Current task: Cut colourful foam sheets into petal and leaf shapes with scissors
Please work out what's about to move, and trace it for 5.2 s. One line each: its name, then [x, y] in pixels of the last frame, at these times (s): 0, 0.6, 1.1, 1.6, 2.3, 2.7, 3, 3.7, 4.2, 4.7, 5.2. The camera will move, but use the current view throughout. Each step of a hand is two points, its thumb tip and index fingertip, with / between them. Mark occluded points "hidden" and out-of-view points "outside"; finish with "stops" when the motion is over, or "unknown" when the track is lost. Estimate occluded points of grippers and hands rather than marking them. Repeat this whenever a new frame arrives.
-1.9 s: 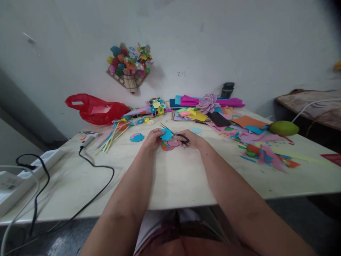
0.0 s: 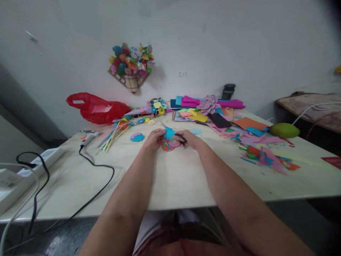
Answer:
left hand: [167, 132]/[165, 132] [166, 131]/[164, 132] [167, 132]/[165, 132] [169, 136]/[166, 135] [172, 138]/[170, 137] [169, 133]/[168, 131] [167, 131]/[166, 129] stops
right hand: [171, 139]/[176, 141] [172, 140]/[176, 141] [173, 137]/[176, 141] [175, 135]/[174, 134] [176, 135]/[173, 129] [175, 136]/[174, 132] [173, 135]/[176, 139] stops

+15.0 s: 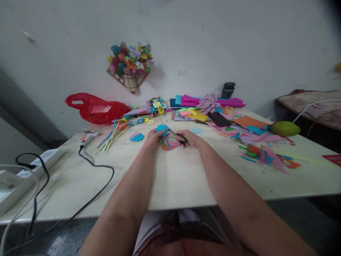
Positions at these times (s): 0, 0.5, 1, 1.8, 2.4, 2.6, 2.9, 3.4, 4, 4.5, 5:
black-handled scissors: [176, 134] [176, 135] [176, 135] [175, 134] [176, 133] [176, 132] [177, 133] [178, 132] [181, 130] stops
bright blue foam flower: [163, 130] [163, 130] [162, 131] [161, 129] [161, 128] [162, 129] [163, 128] [165, 130] [163, 126] [143, 127] [142, 134]
left hand: [166, 130]/[166, 130] [166, 131]/[166, 129] [166, 130]/[166, 129] [165, 130]/[164, 129] [165, 129]/[163, 129] [167, 131]/[164, 131] [167, 131]/[164, 131] [164, 129]/[165, 130] [165, 126]/[164, 127] [141, 128]/[141, 130] [136, 129]/[130, 126]
right hand: [172, 137]/[177, 141] [172, 137]/[176, 140] [172, 137]/[176, 140] [172, 137]/[176, 140] [174, 135]/[176, 139] [174, 135]/[176, 139] [174, 135]/[177, 139] [174, 134]/[177, 137] [175, 131]/[178, 132] [177, 133]/[180, 132] [178, 132]/[181, 131]

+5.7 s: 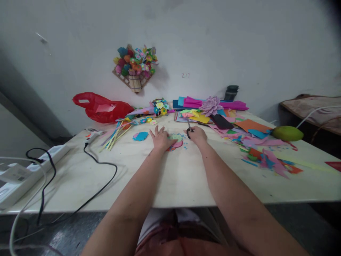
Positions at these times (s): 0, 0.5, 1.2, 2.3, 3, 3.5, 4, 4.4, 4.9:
black-handled scissors: [190, 129] [188, 129] [185, 131] [186, 137] stops
light green foam circle: [176, 137] [176, 137] [177, 128] [178, 131] stops
pale blue foam flower: [200, 132] [200, 132] [200, 132] [200, 132] [199, 131] [188, 126] [178, 131] [177, 133] [181, 122]
left hand: [176, 139]/[170, 138] [175, 140]/[173, 138] [173, 133]/[172, 134] stops
right hand: [185, 130]/[190, 130] [185, 133]/[189, 133] [186, 135]/[187, 134] [180, 132]/[181, 135] [202, 134]/[198, 132] [191, 126]/[190, 125] [181, 129]/[182, 129] [178, 132]/[179, 132] [182, 126]/[180, 124]

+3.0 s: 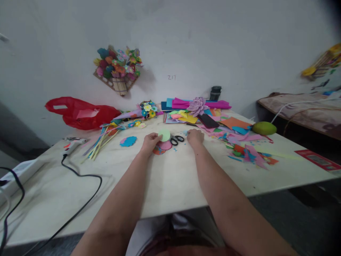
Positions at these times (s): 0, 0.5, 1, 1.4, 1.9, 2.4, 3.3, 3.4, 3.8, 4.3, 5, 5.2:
pale blue foam flower: [188, 132] [177, 128] [167, 134] [166, 136] [168, 125] [163, 134] stops
right hand: [191, 135]/[188, 133] [180, 128]/[178, 127] [169, 132]/[171, 131] [167, 135]/[168, 134] [171, 128]/[169, 126] [168, 137]/[163, 136] [165, 133]/[167, 136] [164, 134]/[168, 137] [164, 134]/[169, 136] [167, 132]/[169, 134] [167, 131]/[168, 135] [164, 134]/[168, 137]

